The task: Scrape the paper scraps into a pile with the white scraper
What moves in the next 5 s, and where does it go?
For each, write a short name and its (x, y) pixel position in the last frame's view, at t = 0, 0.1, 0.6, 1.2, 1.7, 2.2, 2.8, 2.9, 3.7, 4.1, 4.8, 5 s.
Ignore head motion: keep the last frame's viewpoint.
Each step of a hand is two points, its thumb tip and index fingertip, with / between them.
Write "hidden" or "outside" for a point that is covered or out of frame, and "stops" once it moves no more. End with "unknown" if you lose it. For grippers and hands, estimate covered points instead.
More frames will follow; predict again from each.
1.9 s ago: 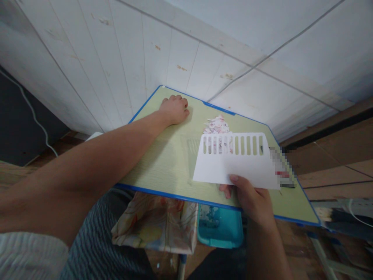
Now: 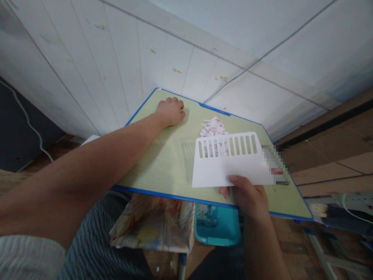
white slotted plastic scraper: (230, 159) (235, 156) (256, 158) (251, 152) (242, 146) (243, 150) (240, 156) (240, 158) (236, 133) (237, 137) (242, 146) (238, 147)
pile of paper scraps: (213, 129) (213, 129) (213, 129) (213, 129) (213, 129) (213, 129) (213, 129) (213, 129) (213, 135) (212, 136) (219, 144) (219, 144)
left hand: (182, 112)/(182, 109) (182, 112)/(181, 110) (178, 116)/(176, 113) (162, 129)/(158, 123) (157, 130)/(158, 125) (160, 132)/(158, 127) (160, 133)/(158, 128) stops
right hand: (225, 175)/(224, 191) (229, 171)/(225, 184) (243, 169)/(240, 175) (237, 161)/(239, 167) (229, 149)/(228, 147) (232, 153)/(232, 150) (238, 157)/(236, 155) (238, 157)/(237, 155) (235, 126)/(236, 128) (223, 140)/(224, 138) (232, 148)/(232, 147) (230, 151)/(230, 153)

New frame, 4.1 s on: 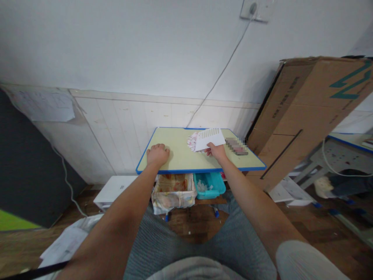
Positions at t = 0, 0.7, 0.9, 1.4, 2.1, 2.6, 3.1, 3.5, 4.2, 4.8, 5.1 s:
white slotted plastic scraper: (210, 138) (215, 143) (212, 143) (219, 146) (219, 147) (221, 140) (216, 144) (218, 144) (222, 144) (217, 148) (216, 150)
right hand: (202, 142)/(204, 142) (209, 145)/(210, 146) (209, 147)/(210, 149) (214, 147)/(215, 147) (216, 144)/(216, 144) (213, 145)/(215, 145) (211, 150)/(215, 152) (212, 150)/(215, 152) (216, 145)/(216, 147) (218, 153)/(219, 150) (216, 151)/(218, 150)

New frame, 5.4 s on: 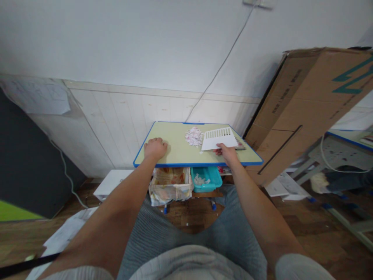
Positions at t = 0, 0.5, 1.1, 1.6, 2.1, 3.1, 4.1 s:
white slotted plastic scraper: (219, 138) (215, 142) (216, 143) (215, 135) (216, 139) (212, 143) (216, 135)
right hand: (214, 140)/(214, 142) (212, 141)/(214, 145) (214, 145)/(217, 144) (208, 139)/(209, 140) (210, 140)/(212, 141) (213, 148)/(214, 145) (210, 139)/(211, 143)

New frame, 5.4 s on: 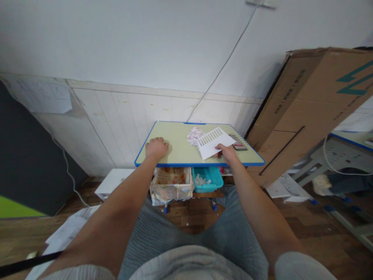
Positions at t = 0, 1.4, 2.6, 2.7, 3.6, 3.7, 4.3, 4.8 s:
white slotted plastic scraper: (214, 142) (218, 138) (212, 144) (212, 144) (222, 137) (221, 136) (216, 139) (219, 142)
left hand: (165, 143)/(163, 142) (165, 143)/(163, 142) (165, 143)/(162, 142) (165, 143)/(162, 142) (165, 144)/(163, 143) (165, 144)/(162, 143) (174, 129)/(174, 128) (173, 130)/(173, 127)
right hand: (212, 144)/(215, 144) (212, 140)/(213, 142) (214, 148)/(213, 144) (214, 148)/(213, 145) (215, 142)/(219, 141) (215, 141)/(218, 140) (211, 146)/(213, 153) (215, 149)/(216, 157)

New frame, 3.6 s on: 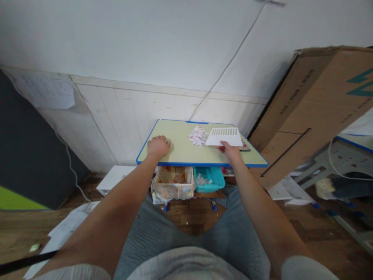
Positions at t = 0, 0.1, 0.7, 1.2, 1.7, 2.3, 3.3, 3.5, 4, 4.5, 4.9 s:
white slotted plastic scraper: (224, 137) (223, 136) (218, 139) (221, 142) (220, 147) (222, 143) (203, 130) (205, 131) (213, 137) (219, 143) (218, 143)
left hand: (167, 142)/(165, 141) (166, 142)/(164, 141) (176, 127)/(176, 126) (175, 129)/(175, 126) (171, 130)/(172, 126) (173, 130)/(172, 127) (172, 130)/(172, 127) (172, 130)/(172, 127) (172, 130)/(172, 128) stops
right hand: (217, 142)/(221, 141) (217, 140)/(221, 140) (213, 145)/(215, 153) (217, 149)/(219, 157) (217, 153)/(220, 156) (219, 147)/(222, 148) (199, 134)/(200, 142) (199, 136)/(201, 143) (207, 142)/(210, 152) (215, 148)/(218, 156) (215, 149)/(218, 154)

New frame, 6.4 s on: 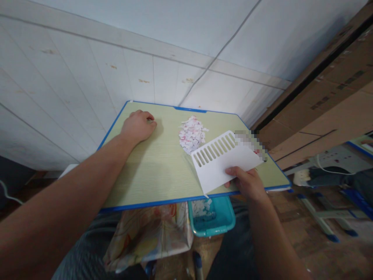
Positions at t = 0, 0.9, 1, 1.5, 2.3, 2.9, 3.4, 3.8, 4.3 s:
white slotted plastic scraper: (224, 159) (231, 134) (223, 135) (223, 134) (231, 146) (230, 144) (235, 152) (234, 155) (231, 160)
right hand: (224, 170)/(226, 174) (222, 141)/(225, 141) (216, 140)/(219, 140) (214, 142)/(215, 146) (221, 153)/(223, 160) (218, 150)/(218, 160) (226, 159)/(226, 171) (227, 164)/(229, 179) (223, 171)/(231, 182)

